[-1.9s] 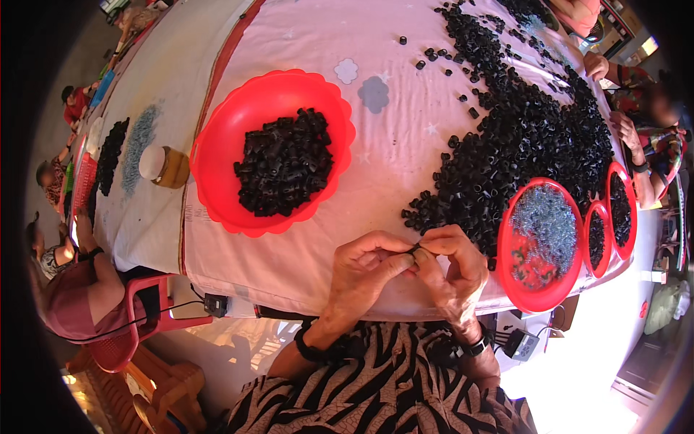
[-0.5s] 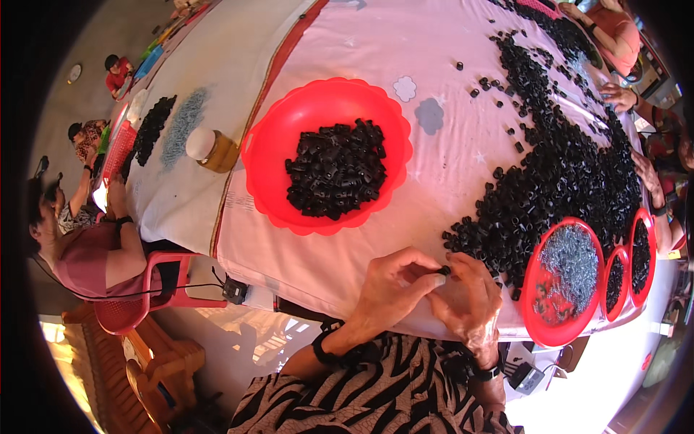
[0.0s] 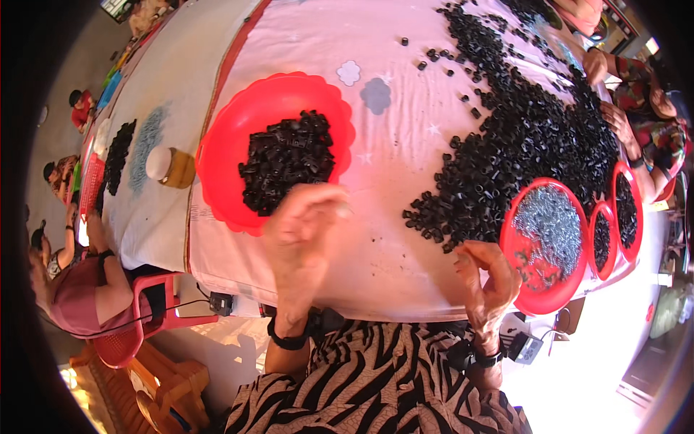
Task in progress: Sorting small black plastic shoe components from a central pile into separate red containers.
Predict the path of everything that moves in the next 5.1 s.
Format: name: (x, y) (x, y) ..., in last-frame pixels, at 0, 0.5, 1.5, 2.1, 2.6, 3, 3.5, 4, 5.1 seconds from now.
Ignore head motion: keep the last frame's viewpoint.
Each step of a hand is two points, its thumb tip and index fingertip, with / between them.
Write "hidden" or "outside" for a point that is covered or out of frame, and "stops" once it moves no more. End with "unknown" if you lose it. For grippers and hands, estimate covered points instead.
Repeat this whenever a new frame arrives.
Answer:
small black plastic component: hidden hidden (412, 240) (406, 246) (426, 256) (437, 273) (435, 288) (432, 296) (421, 293)
small metal spring: hidden hidden hidden hidden (521, 257) (450, 266) hidden hidden hidden
left hand: (342, 212)/(338, 191) (433, 250)/(438, 221) (406, 248)/(407, 228) (401, 257)/(407, 240) (419, 264)/(422, 248) (428, 283)/(430, 268) (428, 296)/(431, 282) (426, 301)/(430, 286) (416, 298)/(420, 284)
right hand: (461, 258)/(467, 248) (540, 268)/(541, 261) (520, 274)/(522, 266) (520, 274)/(520, 265) (523, 269)/(527, 261) (456, 279)/(458, 268) (442, 297)/(449, 287) (443, 302)/(447, 298) (428, 298)/(430, 289)

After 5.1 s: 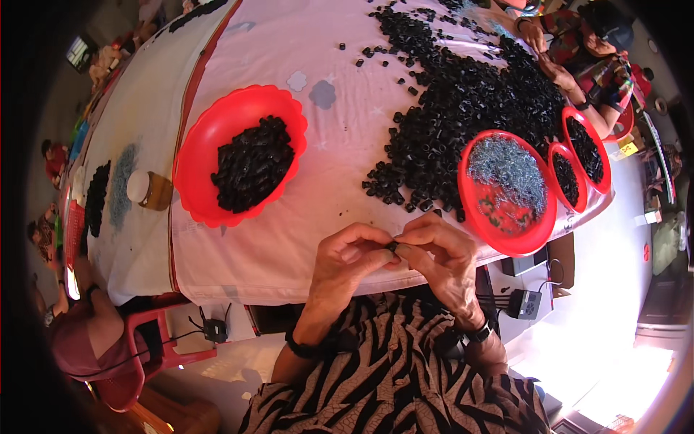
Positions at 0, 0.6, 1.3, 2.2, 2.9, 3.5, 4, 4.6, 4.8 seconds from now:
small black plastic component: (391, 247) hidden hidden hidden hidden hidden (397, 232) (397, 214) (400, 215)
left hand: (389, 255)/(389, 241) (343, 245)/(346, 230) (344, 225)/(345, 209) (334, 228)/(331, 201) (352, 221)/(356, 201) (373, 237)/(376, 223) (387, 237)/(389, 223) (392, 223)/(395, 209) (394, 225)/(395, 208)
right hand: (400, 250)/(398, 240) (376, 244)/(376, 237) (372, 233)/(378, 228) (371, 234)/(372, 226) (382, 230)/(384, 223) (403, 237)/(402, 229) (411, 236)/(413, 228) (411, 224)/(410, 206) (405, 228)/(412, 210)

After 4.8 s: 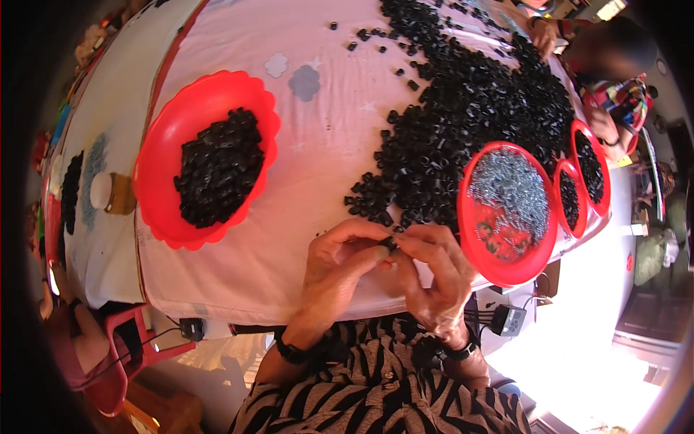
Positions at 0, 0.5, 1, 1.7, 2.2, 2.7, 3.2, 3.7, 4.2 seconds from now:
small black plastic component: (388, 244) (374, 259) (373, 265) (361, 251) (367, 249) (377, 255) stops
small black plastic insert: hidden hidden hidden (397, 232) (395, 246) (389, 252) stops
left hand: (379, 254)/(382, 235) (369, 271)/(367, 251) (367, 274)/(369, 258) (356, 259)/(357, 242) (359, 259)/(363, 242) (372, 265)/(374, 247) (383, 269)/(386, 252) (379, 270)/(383, 253) (377, 265)/(380, 250)
right hand: (392, 259)/(402, 243) (386, 265)/(387, 254) (384, 274)/(386, 264) (403, 244)/(405, 237) (403, 255)/(402, 243) (396, 261)/(396, 244) (404, 260)/(402, 252) (396, 261)/(397, 248) (396, 262)/(396, 249)

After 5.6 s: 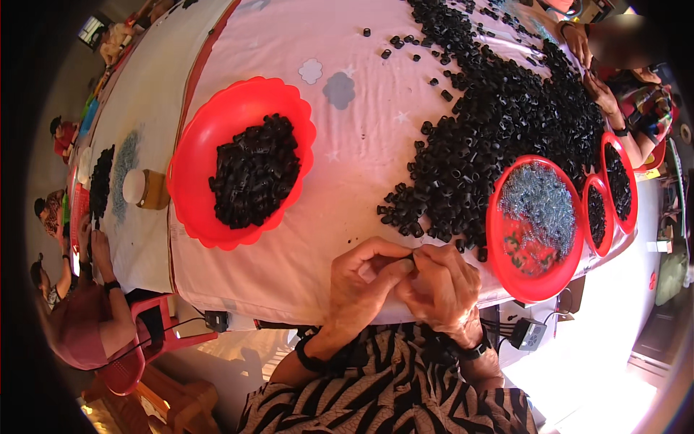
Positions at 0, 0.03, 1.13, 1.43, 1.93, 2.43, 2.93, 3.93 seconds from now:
small black plastic component: hidden hidden hidden hidden hidden (400, 240) (387, 253) (396, 259)
left hand: (403, 265)/(405, 252) (402, 264)/(405, 251) (309, 221)/(304, 203) (417, 249)/(423, 231) (405, 243)/(414, 236) (391, 246)/(399, 231) (378, 259)/(381, 246) (389, 269)/(388, 252)
right hand: (408, 270)/(420, 252) (408, 268)/(421, 251) (450, 262)/(452, 252) (475, 271)/(478, 262) (524, 262)/(526, 254) (511, 255)/(508, 248) (519, 251)/(519, 250) (413, 265)/(420, 257)

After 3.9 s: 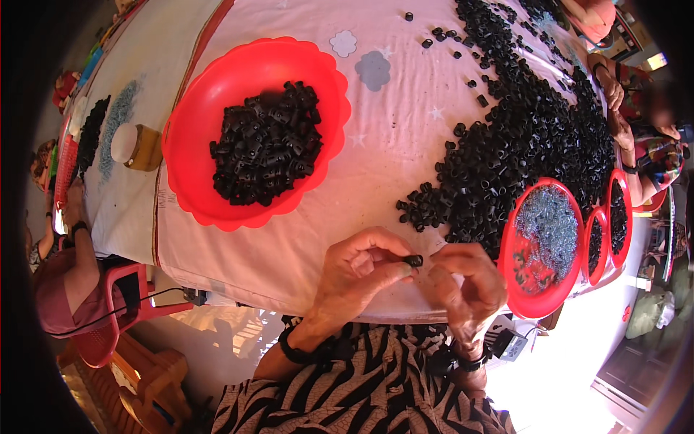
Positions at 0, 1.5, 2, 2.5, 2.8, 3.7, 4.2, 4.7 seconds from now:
small black plastic component: (414, 260) (419, 256) (429, 257) (425, 252) (421, 251) (422, 251) hidden hidden
left hand: (405, 270)/(407, 252) (410, 265)/(413, 249) (421, 266)/(427, 251) (415, 262)/(422, 249) (410, 256)/(413, 243) (411, 260)/(412, 251) (291, 175)/(286, 146) (421, 240)/(431, 224)
right hand: (431, 269)/(440, 262) (432, 262)/(440, 250) (440, 262)/(447, 254) (429, 262)/(439, 245) (411, 266)/(430, 240) (415, 268)/(436, 244) (439, 257)/(448, 249) (441, 259)/(447, 252)

